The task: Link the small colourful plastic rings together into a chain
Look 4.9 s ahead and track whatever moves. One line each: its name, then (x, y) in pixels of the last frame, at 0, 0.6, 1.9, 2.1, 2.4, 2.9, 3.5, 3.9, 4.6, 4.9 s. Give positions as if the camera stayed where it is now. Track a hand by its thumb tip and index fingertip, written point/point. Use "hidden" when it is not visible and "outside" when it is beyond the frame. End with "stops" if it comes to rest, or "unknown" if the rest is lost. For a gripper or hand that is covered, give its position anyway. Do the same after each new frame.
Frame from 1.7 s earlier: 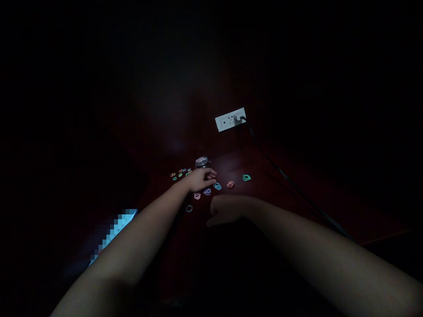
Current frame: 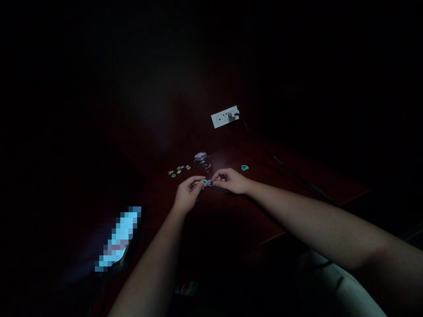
small green ring: (204, 181) (213, 185) stops
left hand: (205, 183)/(206, 178) (214, 188)/(217, 181) (211, 184)/(214, 180) (212, 185)/(215, 182) (213, 185)/(213, 182) (211, 184)/(213, 182) (212, 185)/(211, 183) stops

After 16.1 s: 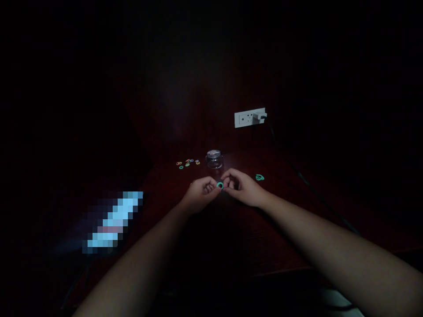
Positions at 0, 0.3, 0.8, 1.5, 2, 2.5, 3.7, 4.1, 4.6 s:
right hand: (224, 190)/(222, 182) (223, 191)/(221, 183) (223, 189)/(222, 187) (223, 189)/(227, 190) (224, 189)/(225, 189) (224, 187)/(225, 189) (227, 184)/(229, 185) (228, 183)/(229, 184) (229, 180)/(232, 182)

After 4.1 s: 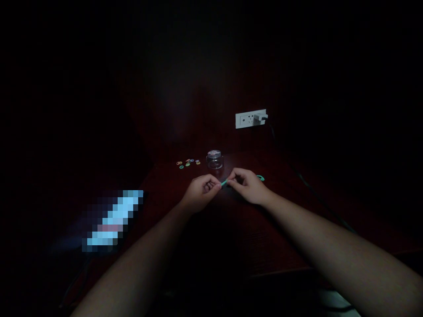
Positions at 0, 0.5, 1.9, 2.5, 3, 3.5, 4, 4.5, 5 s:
small green ring: (223, 183) (223, 184) (223, 185) (222, 184) (220, 182) (221, 185) (222, 185) (223, 186) (205, 170)
left hand: (221, 187)/(220, 188) (220, 186)/(219, 189) (221, 186)/(220, 187) (219, 184)/(217, 185) (216, 183)/(216, 183) (220, 186)/(218, 185) (221, 188)/(222, 188) (222, 188)/(222, 187) (205, 172)/(203, 173)
right hand: (228, 183)/(229, 185) (230, 180)/(233, 182) (224, 188)/(227, 189) (224, 188)/(224, 182) (226, 186)/(228, 188) (223, 188)/(227, 191) (222, 191)/(229, 193) (223, 190)/(229, 197) (223, 191)/(228, 198)

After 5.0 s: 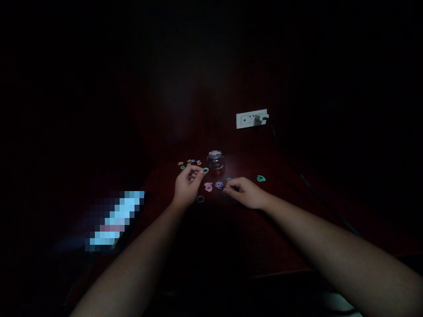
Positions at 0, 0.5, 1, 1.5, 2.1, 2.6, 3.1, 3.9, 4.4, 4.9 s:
small green ring: (206, 170) (221, 183) (223, 185) stops
left hand: (205, 172)/(203, 173) (218, 184)/(219, 183) (221, 186)/(221, 185) (222, 188)/(221, 187) (223, 190)/(222, 189) (224, 191)/(223, 186) (223, 190)/(224, 183) (224, 191)/(224, 184) (222, 188)/(221, 187) (224, 190)/(222, 190)
right hand: (223, 191)/(229, 198) (223, 191)/(226, 195) (224, 189)/(226, 193) (224, 188)/(226, 190) stops

